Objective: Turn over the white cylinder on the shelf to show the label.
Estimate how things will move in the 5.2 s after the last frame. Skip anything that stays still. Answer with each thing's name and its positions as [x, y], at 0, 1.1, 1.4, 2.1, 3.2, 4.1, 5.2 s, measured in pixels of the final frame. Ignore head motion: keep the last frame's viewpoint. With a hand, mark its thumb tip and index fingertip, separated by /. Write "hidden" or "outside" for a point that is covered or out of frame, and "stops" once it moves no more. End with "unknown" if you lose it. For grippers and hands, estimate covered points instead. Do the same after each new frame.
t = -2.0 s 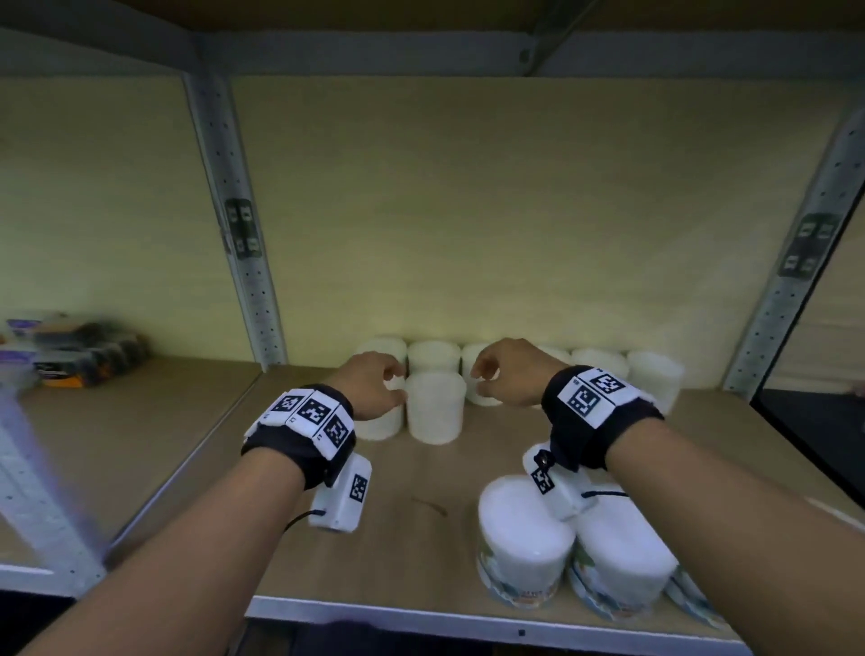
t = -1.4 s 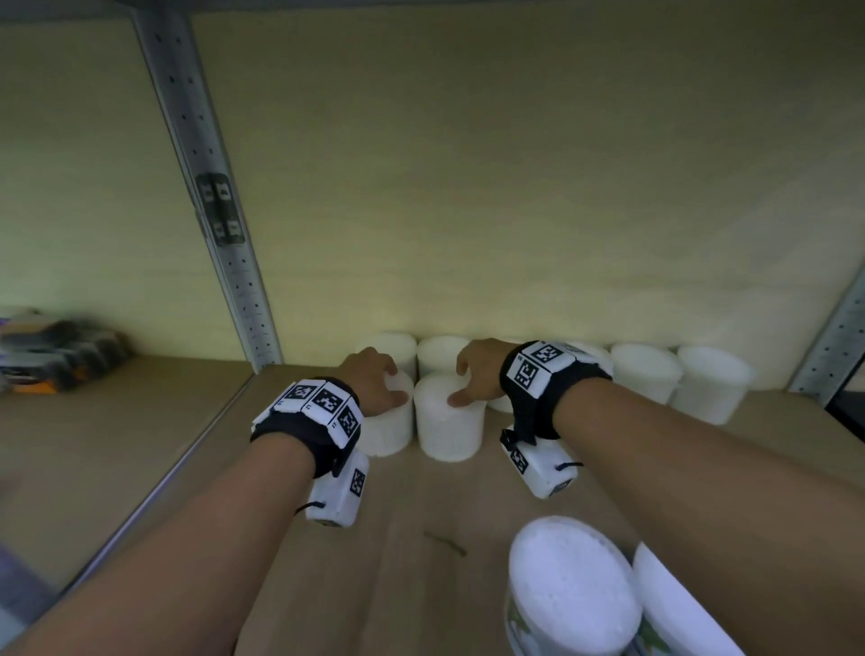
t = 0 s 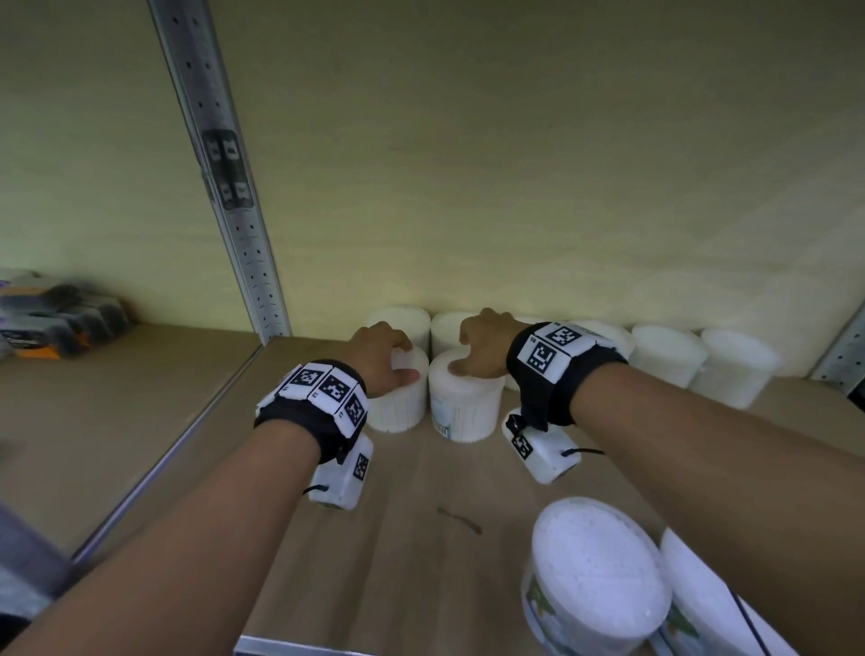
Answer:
white cylindrical tub: [465, 398] [463, 398] [464, 398] [465, 401] [465, 401] [465, 401] [460, 418]
left hand: [417, 373]/[407, 343] [417, 373]/[408, 345] [416, 371]/[407, 344] [418, 373]/[410, 343] [416, 373]/[398, 346] [415, 369]/[389, 348] [392, 395]/[415, 364]
right hand: [450, 366]/[467, 344] [457, 374]/[452, 345] [445, 382]/[467, 352] [471, 393]/[447, 350] [468, 388]/[457, 357] stops

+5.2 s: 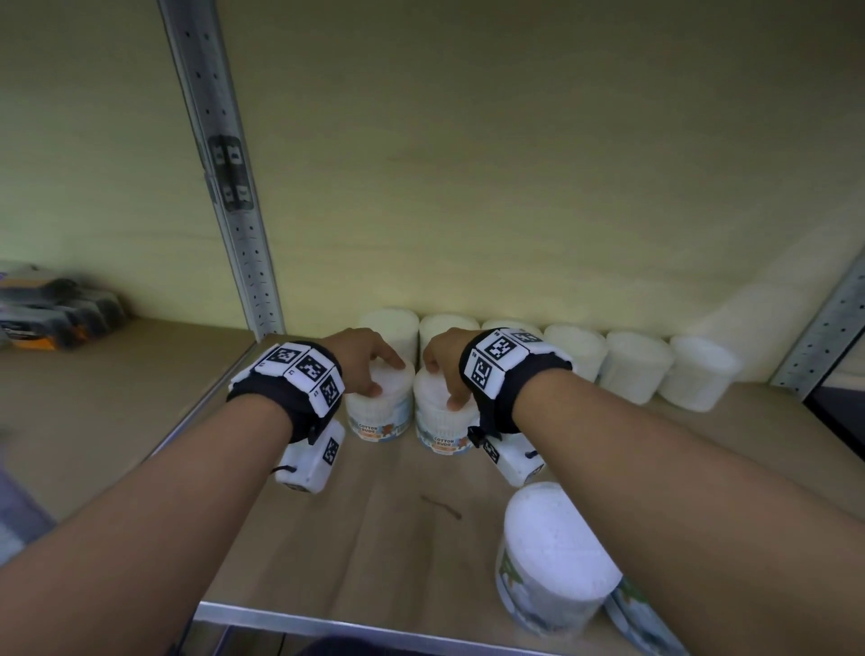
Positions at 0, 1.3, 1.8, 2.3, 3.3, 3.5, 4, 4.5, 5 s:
white cylindrical tub: [380, 403] [337, 549] [352, 555] [352, 555] hidden hidden hidden hidden hidden
white cylindrical tub: [445, 413] [441, 559] [441, 555] [441, 555] hidden hidden hidden hidden hidden
left hand: [381, 389]/[403, 361] [340, 535]/[372, 480] [370, 489]/[387, 444] [574, 362]/[566, 336] [665, 352]/[639, 340] [664, 353]/[648, 344] [663, 353]/[643, 334] stops
right hand: [455, 386]/[442, 357] [447, 560]/[427, 488] [446, 519]/[444, 462] [655, 381]/[654, 371] [690, 355]/[723, 361] [691, 355]/[730, 362] [737, 354]/[700, 347] [686, 352]/[709, 340] [699, 354]/[703, 335]

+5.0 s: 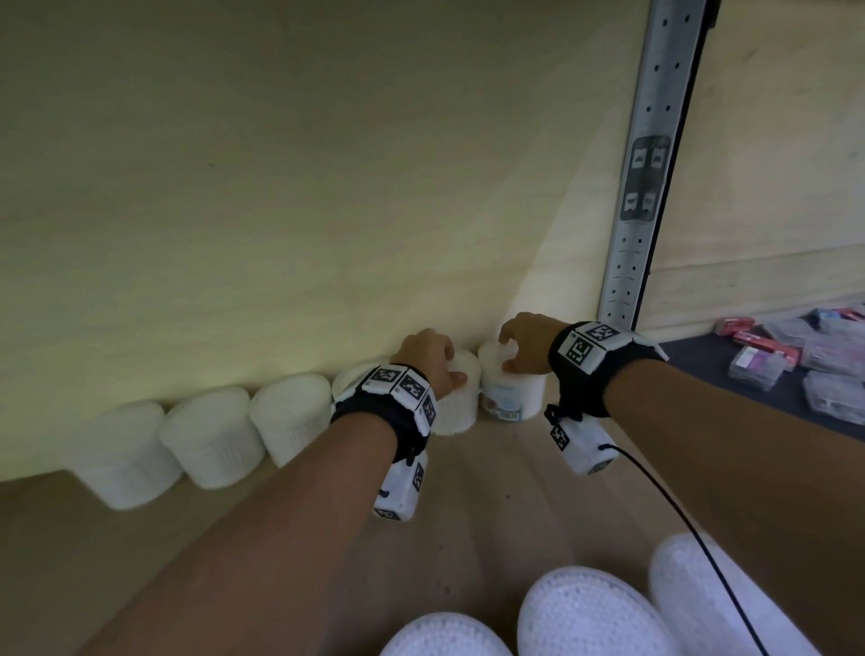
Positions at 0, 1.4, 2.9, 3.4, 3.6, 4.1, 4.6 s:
left hand: [465, 373]/[447, 356] [465, 372]/[448, 355] [463, 352]/[445, 334] [457, 379]/[448, 353] [436, 378]/[458, 350] [466, 357]/[437, 348] [455, 371]/[454, 345]
right hand: [502, 359]/[507, 335] [524, 356]/[498, 339] [535, 361]/[498, 343] stops

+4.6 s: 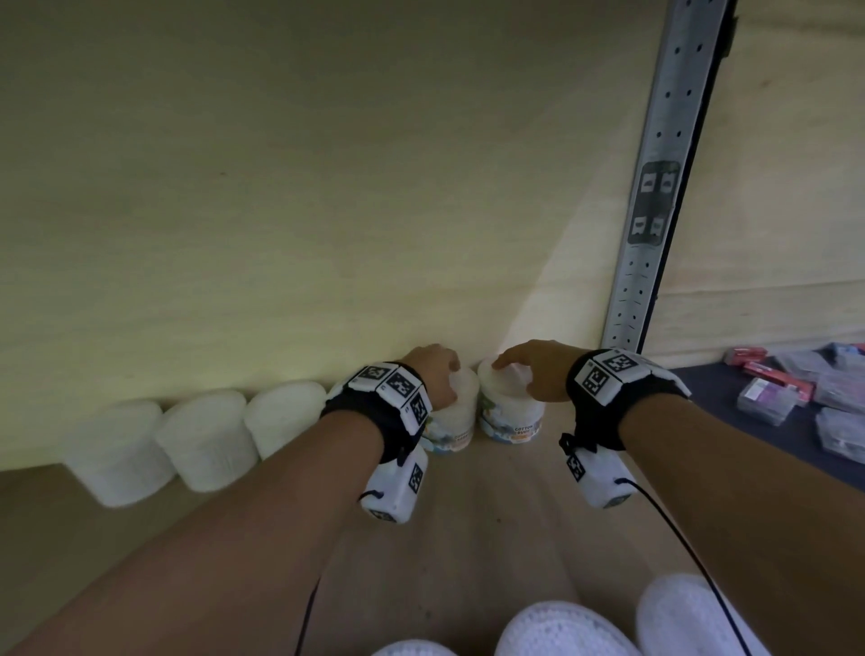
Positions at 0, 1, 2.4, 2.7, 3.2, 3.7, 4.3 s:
white cylindrical tub: [511, 403] [539, 451] [636, 590] [636, 590] hidden hidden hidden
white cylindrical tub: [450, 413] [459, 455] [500, 565] stops
white cylindrical tub: [349, 402] [349, 402] [349, 402] [349, 402] [350, 426] stops
white cylindrical tub: [286, 417] [286, 417] [286, 417] [286, 417] [284, 436] stops
left hand: [452, 387]/[453, 361] [465, 439]/[480, 402] [431, 491]/[448, 460] [326, 444]/[336, 404] [296, 403]/[292, 376] [301, 411]/[298, 386] [301, 415]/[300, 391]
right hand: [534, 381]/[494, 361] [549, 421]/[521, 393] [550, 491]/[532, 455] [441, 431]/[438, 402] [343, 392]/[370, 375] [350, 402]/[371, 381] [360, 389]/[355, 373]

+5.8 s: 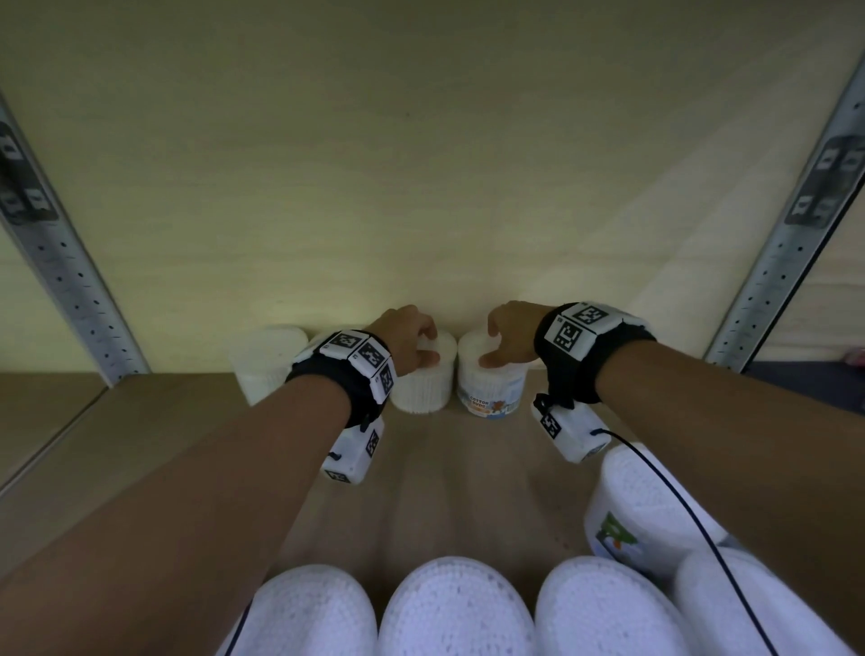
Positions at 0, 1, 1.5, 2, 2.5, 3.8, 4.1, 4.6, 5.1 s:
white cylindrical tub: [491, 377] [491, 376] [491, 376] [492, 376] [491, 376] [493, 377] [491, 376] [501, 404] [511, 457]
white cylindrical tub: [422, 376] [423, 375] [422, 375] [427, 374] [423, 376] [423, 376] [423, 376] [428, 404] [433, 467]
left hand: [437, 356]/[430, 335] [427, 356]/[437, 337] [400, 350]/[443, 341] [446, 352]/[422, 333] [407, 353]/[441, 339] [428, 357]/[438, 335] [423, 357]/[439, 338] [437, 386]/[449, 361] [444, 456]/[457, 413]
right hand: [475, 358]/[497, 337] [496, 360]/[479, 329] [497, 356]/[481, 328] [496, 358]/[479, 329] [496, 359]/[481, 329] [498, 355]/[480, 328] [497, 357]/[480, 326] [512, 376]/[498, 348] [516, 451]/[499, 413]

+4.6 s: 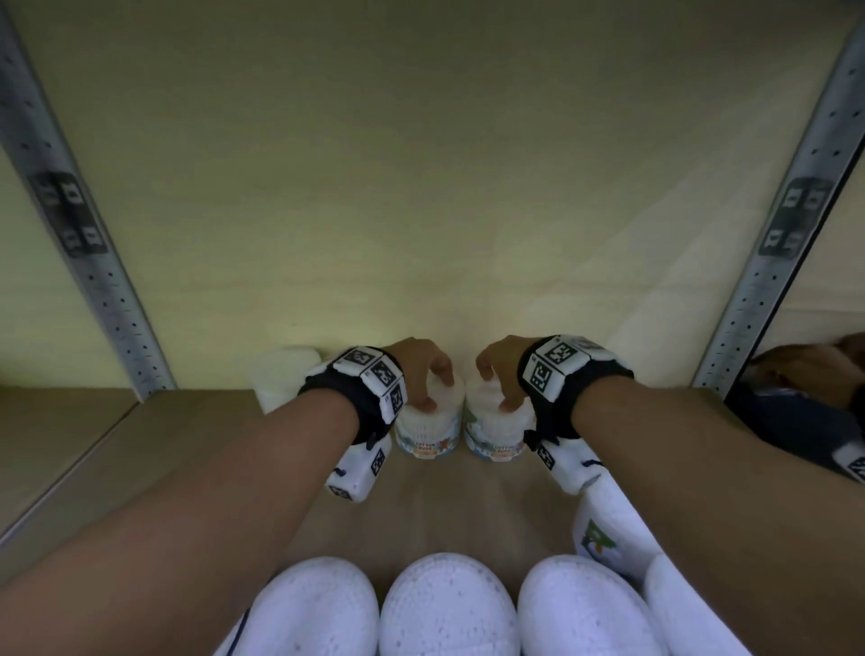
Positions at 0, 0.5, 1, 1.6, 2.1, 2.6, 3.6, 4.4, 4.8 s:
white cylindrical tub: [497, 419] [505, 469] [514, 500] [531, 520] stops
white cylindrical tub: [428, 418] [430, 472] [436, 511] stops
left hand: [438, 402]/[449, 379] [442, 465]/[455, 426] [447, 520]/[464, 470] [448, 542]/[467, 481] [366, 431]/[372, 393] [283, 373]/[282, 351] [296, 372]/[292, 353] stops
right hand: [507, 393]/[495, 368] [511, 464]/[496, 428] [515, 506]/[497, 456] [538, 526]/[521, 471] [480, 418]/[469, 407] [360, 365]/[374, 351] [344, 374]/[368, 351] [363, 358]/[339, 344] [329, 370]/[364, 361]

